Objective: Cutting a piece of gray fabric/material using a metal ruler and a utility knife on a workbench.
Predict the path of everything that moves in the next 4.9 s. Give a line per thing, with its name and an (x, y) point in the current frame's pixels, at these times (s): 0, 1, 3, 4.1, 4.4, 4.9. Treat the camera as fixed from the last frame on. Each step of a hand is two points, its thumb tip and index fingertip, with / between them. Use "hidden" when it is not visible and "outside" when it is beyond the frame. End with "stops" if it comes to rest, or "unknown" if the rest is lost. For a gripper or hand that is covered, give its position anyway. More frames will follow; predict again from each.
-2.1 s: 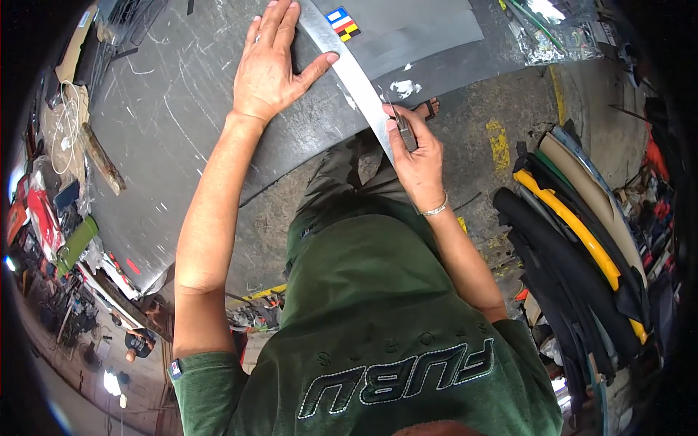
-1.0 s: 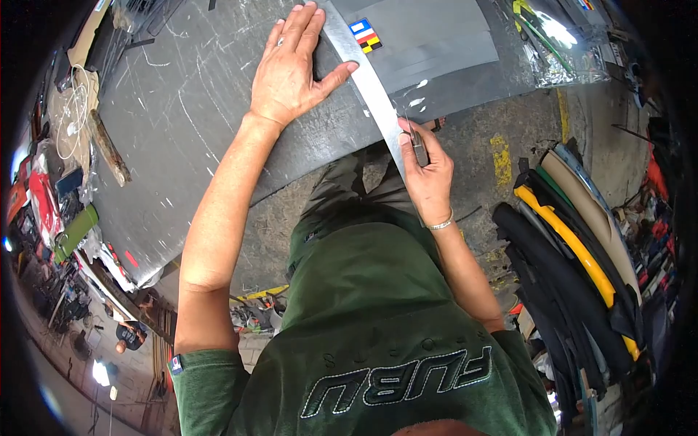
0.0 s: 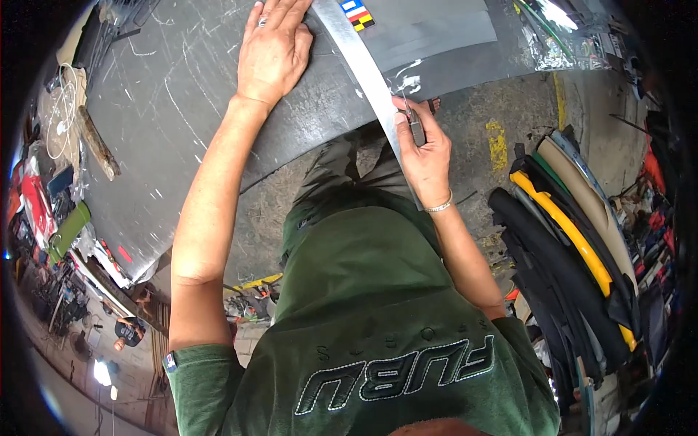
long metal ruler: (361, 65) (359, 58) (366, 76) (383, 79) stops
utility knife: (414, 123) (413, 124) (406, 124) (404, 90) (399, 91) (395, 86)
left hand: (304, 30)/outside (361, 58)/outside (381, 69)/outside (368, 59)/outside unknown
right hand: (401, 122)/(403, 100) (402, 121)/(404, 101) (396, 124)/(400, 98) (417, 111)/(407, 71) (418, 114)/(408, 74) (415, 112)/(404, 70)

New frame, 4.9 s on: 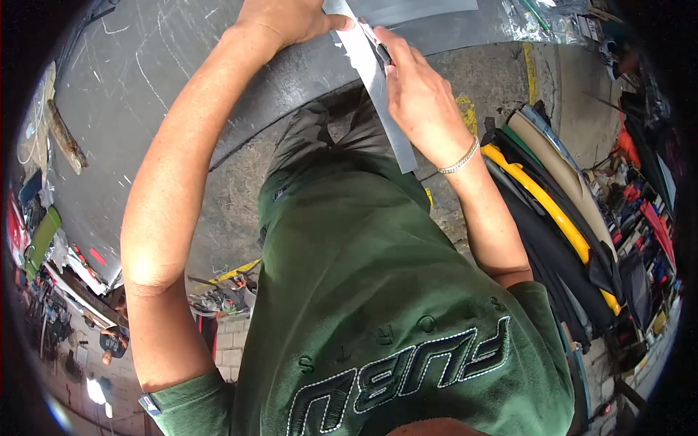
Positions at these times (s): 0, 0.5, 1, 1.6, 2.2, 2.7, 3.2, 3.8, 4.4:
utility knife: (378, 48) (382, 52) (400, 57) hidden hidden hidden hidden hidden hidden
right hand: (398, 73)/(387, 32) (395, 78)/(382, 35) (405, 76)/(397, 41) outside outside outside outside outside outside

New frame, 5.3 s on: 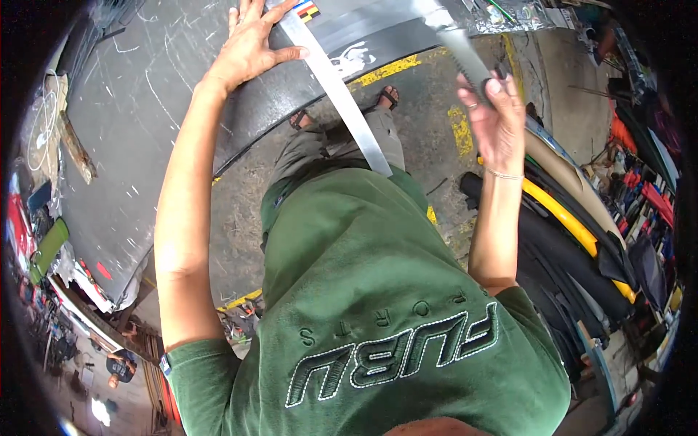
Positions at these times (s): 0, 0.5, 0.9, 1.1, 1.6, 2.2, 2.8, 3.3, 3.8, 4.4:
long metal ruler: (316, 60) (305, 54) (382, 32) (390, 32) (395, 31) outside (306, 30) (306, 46) stops
utility knife: (471, 65) (361, 121) (441, 100) (430, 98) (429, 94) (457, 105) (380, 106) (349, 102) (347, 96) (347, 96)
gray fabric panel with flag patch: (360, 17) (360, 17) (360, 17) (360, 17) (347, 19) (338, 10) (359, 16) stops
left hand: (302, 58)/(298, 3) (281, 38)/outside (303, 35)/outside (309, 54)/outside (324, 46)/outside (323, 41)/(312, 14) (297, 29)/(267, 0) (297, 40)/outside stops
right hand: (494, 84)/(492, 73) (363, 135)/(372, 127) (430, 97)/(440, 92) (416, 91)/(426, 89) (417, 88)/(422, 92) (440, 93)/(442, 104) (371, 109)/(375, 93) (337, 114)/(351, 75) (338, 103)/(348, 68) (341, 104)/(346, 72)

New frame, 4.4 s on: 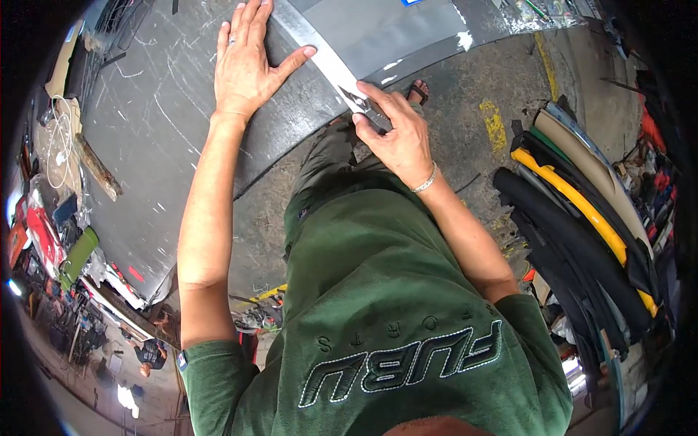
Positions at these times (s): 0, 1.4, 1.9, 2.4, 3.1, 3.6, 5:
utility knife: (369, 110) (372, 118) (369, 114) (371, 111) (372, 115) (411, 95) (318, 20)
left hand: (312, 54)/(267, 2) (319, 56)/(273, 3) (322, 56)/(272, 4) (320, 55)/(300, 25) (335, 66)/(299, 25) (334, 58)/(298, 13) (338, 64)/(303, 16)
right hand: (362, 119)/(366, 84) (366, 122)/(366, 84) (365, 121)/(366, 84) (366, 118)/(369, 85) (365, 120)/(368, 84) (405, 105)/(411, 67) (345, 43)/(326, 6)

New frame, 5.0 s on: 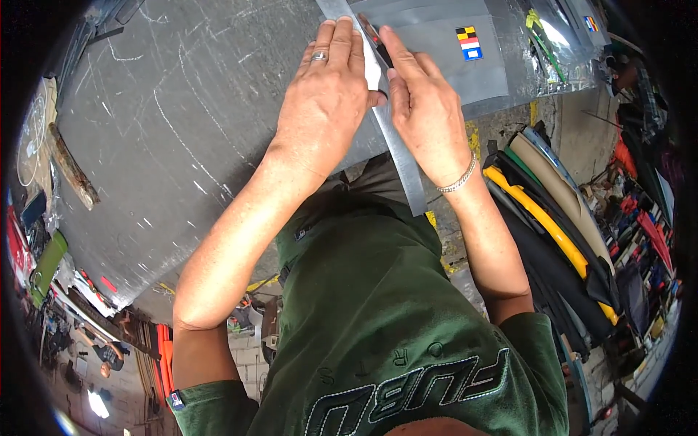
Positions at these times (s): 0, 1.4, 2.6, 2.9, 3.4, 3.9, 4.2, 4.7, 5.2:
long metal ruler: (378, 96) (375, 90) (378, 95) (379, 94) (381, 98) (372, 82) (358, 60) (186, 72) (189, 62)
utility knife: (377, 46) (519, 62) (355, 9) (356, 10) (428, 17) (487, 33) (516, 45) outside (490, 0)
left hand: (378, 96)/(357, 34) (377, 92)/(356, 32) (378, 93)/(355, 33) (377, 95)/(356, 33) (378, 100)/(351, 36) (380, 100)/(364, 64) (416, 175)/(414, 173) (217, 203)/(220, 211) (398, 37)/(379, 11)
right hand: (399, 80)/(391, 34) (588, 63)/(496, 1) outside outside outside outside (512, 52)/(531, 37) (474, 3)/outside outside

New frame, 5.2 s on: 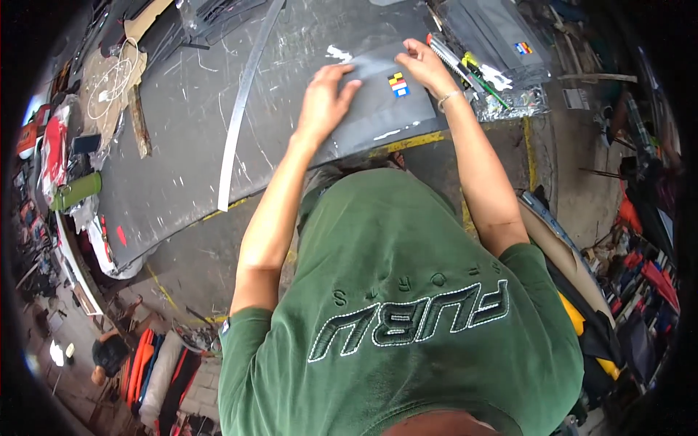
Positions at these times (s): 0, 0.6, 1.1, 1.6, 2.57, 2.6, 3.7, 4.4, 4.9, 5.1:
gray fabric panel with flag patch: (376, 98) (378, 100) (375, 102) (370, 102) (364, 105) (370, 105) outside (333, 73) (339, 78) (340, 76)
thin gray fabric strip: hidden hidden (371, 59) (323, 77) (244, 11) (260, 2) stops
left hand: (359, 84)/(351, 69) (390, 71)/(384, 57) (358, 47)/(358, 50) (270, 69)/(273, 70) (239, 10)/(221, 15) (256, 12)/(241, 14) (182, 50)/(178, 27) (335, 88)/(320, 70) (347, 99)/(330, 74) (343, 105)/(326, 79)
right hand: (397, 57)/(404, 45) (402, 59)/(401, 52) (396, 63)/(400, 54) (399, 62)/(401, 54) (415, 86)/(415, 76) (421, 87)/(420, 78) outside (435, 60)/(461, 49) (428, 80)/(436, 70) (438, 91)/(440, 79)

